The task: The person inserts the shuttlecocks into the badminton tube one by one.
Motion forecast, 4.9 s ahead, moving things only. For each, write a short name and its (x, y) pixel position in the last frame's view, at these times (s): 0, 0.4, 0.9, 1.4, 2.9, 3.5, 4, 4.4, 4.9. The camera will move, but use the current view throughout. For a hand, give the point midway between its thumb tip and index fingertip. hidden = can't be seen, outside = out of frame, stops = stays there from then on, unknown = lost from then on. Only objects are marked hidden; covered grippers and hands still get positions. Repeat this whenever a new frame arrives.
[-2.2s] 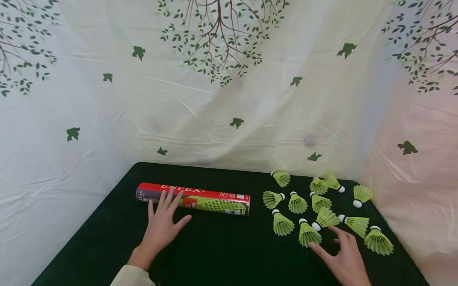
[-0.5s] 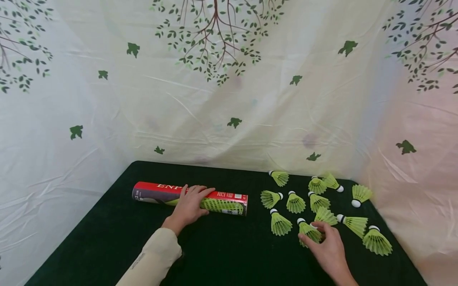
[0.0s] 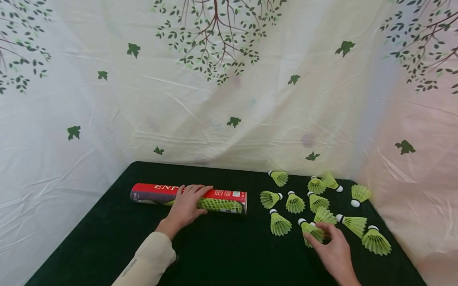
red shuttlecock tube: (188, 199) (188, 200) (189, 200) (193, 203) (199, 210) stops
yellow-green shuttlecock: (311, 231) (315, 230) (315, 225) (312, 220) (269, 216) (266, 214) stops
left hand: (211, 199) (209, 200) (207, 201) (212, 205) (221, 211) stops
right hand: (311, 229) (317, 227) (322, 223) (321, 217) (272, 206) (268, 206) (266, 207) (266, 210) (279, 211)

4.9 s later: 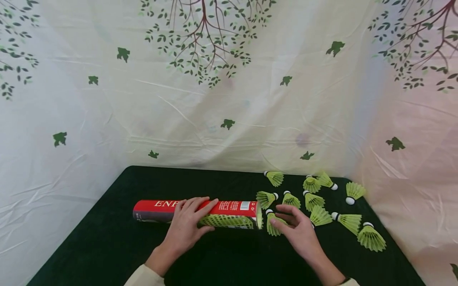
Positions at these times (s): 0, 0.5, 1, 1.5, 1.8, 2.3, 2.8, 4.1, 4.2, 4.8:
yellow-green shuttlecock: (273, 223) (273, 223) (273, 223) (276, 223) (277, 223) (281, 224) (285, 223) (267, 226) (267, 226) (267, 216)
right hand: (275, 212) (283, 215) (284, 221) (284, 222) (286, 221) (291, 218) (295, 217) (269, 215) (269, 214) (266, 216)

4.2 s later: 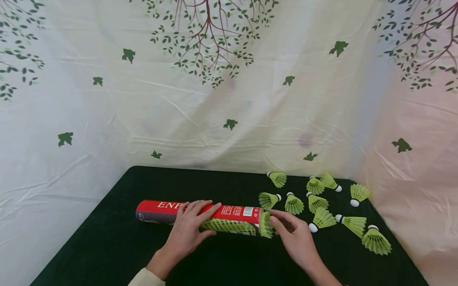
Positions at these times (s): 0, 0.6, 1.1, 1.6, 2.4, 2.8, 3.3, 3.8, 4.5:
yellow-green shuttlecock: (266, 224) (264, 220) (262, 220) (262, 218) (259, 214) (259, 215) stops
yellow-green shuttlecock: (323, 219) (323, 219) (323, 219) (323, 219) (323, 219) (323, 219) (320, 220) (318, 223) (310, 223)
right hand: (271, 213) (267, 216) (266, 217) (262, 220) (276, 217) (313, 209) (328, 216) (330, 221) (321, 223)

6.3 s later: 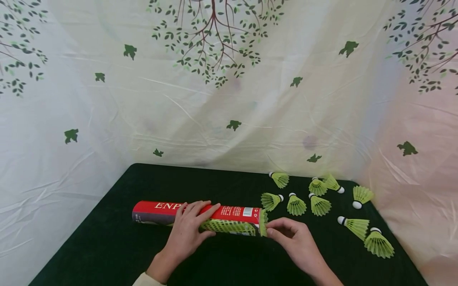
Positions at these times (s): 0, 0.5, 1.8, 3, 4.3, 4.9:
right hand: (267, 227) (269, 227) (266, 221) (299, 204) (300, 204) (301, 207)

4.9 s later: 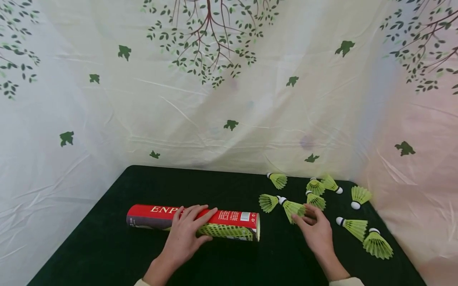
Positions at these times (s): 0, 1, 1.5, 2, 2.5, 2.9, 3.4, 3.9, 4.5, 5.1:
yellow-green shuttlecock: (292, 209) (269, 235) (263, 233) (260, 232) stops
yellow-green shuttlecock: (268, 203) (268, 203) (268, 203) (268, 203) (268, 203) (268, 203) (268, 203) (267, 203) (268, 202) (278, 207)
right hand: (300, 208) (277, 229) (267, 228) (264, 227) (262, 225) (262, 223) (269, 213) (269, 203) (273, 205) (289, 207)

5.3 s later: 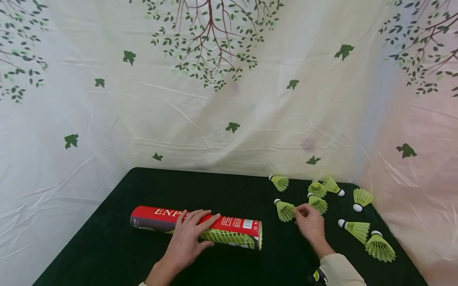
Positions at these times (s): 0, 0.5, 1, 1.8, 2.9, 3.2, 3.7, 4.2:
yellow-green shuttlecock: (284, 210) (290, 218) (285, 228) (269, 236) (262, 235) (261, 234) stops
right hand: (295, 211) (301, 218) (297, 225) (276, 231) (266, 225) (265, 224) (266, 225) (261, 224)

